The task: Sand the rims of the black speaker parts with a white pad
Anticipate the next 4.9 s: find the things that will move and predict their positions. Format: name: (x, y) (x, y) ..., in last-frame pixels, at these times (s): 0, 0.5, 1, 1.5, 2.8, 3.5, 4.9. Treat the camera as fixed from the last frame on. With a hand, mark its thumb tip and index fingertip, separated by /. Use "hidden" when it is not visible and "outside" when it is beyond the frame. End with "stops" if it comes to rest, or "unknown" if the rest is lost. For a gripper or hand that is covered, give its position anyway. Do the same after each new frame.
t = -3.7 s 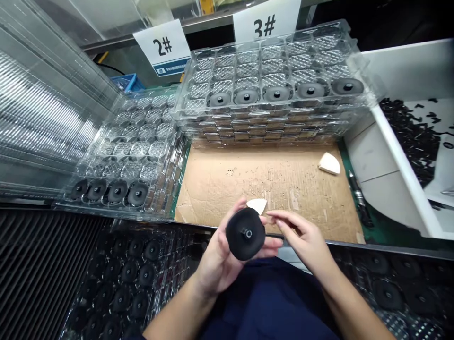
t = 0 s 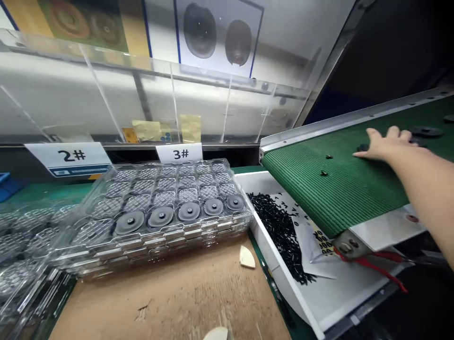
black speaker part: hidden (352, 108) (300, 237) outside outside outside outside
white wedge-shaped sanding pad: (216, 334) (216, 334) (216, 334) (216, 334) (224, 326) outside outside

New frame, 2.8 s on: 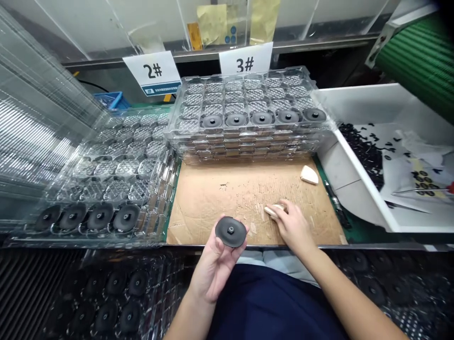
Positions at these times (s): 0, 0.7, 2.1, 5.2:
black speaker part: (231, 231) (267, 223) (235, 259) (246, 249)
white wedge-shaped sanding pad: (274, 211) (259, 229) (231, 227) (252, 217)
left hand: (219, 236)/(225, 219) (270, 234)/(261, 214) (241, 267)/(243, 236) (248, 263)/(245, 225)
right hand: (275, 213)/(267, 206) (286, 233)/(268, 226) (243, 229)/(225, 232) (266, 222)/(248, 220)

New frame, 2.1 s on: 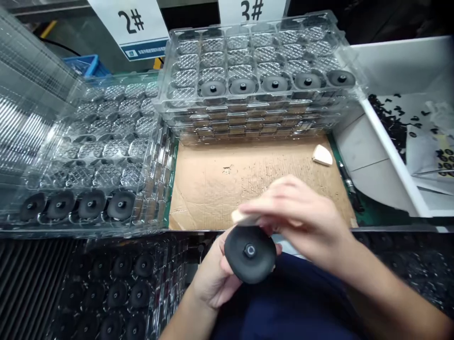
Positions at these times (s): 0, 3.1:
black speaker part: (250, 252) (262, 241)
white wedge-shaped sanding pad: (244, 217) (272, 205)
left hand: (258, 263)/(257, 225) (269, 261)/(258, 213)
right hand: (264, 222)/(240, 225) (288, 211)/(265, 209)

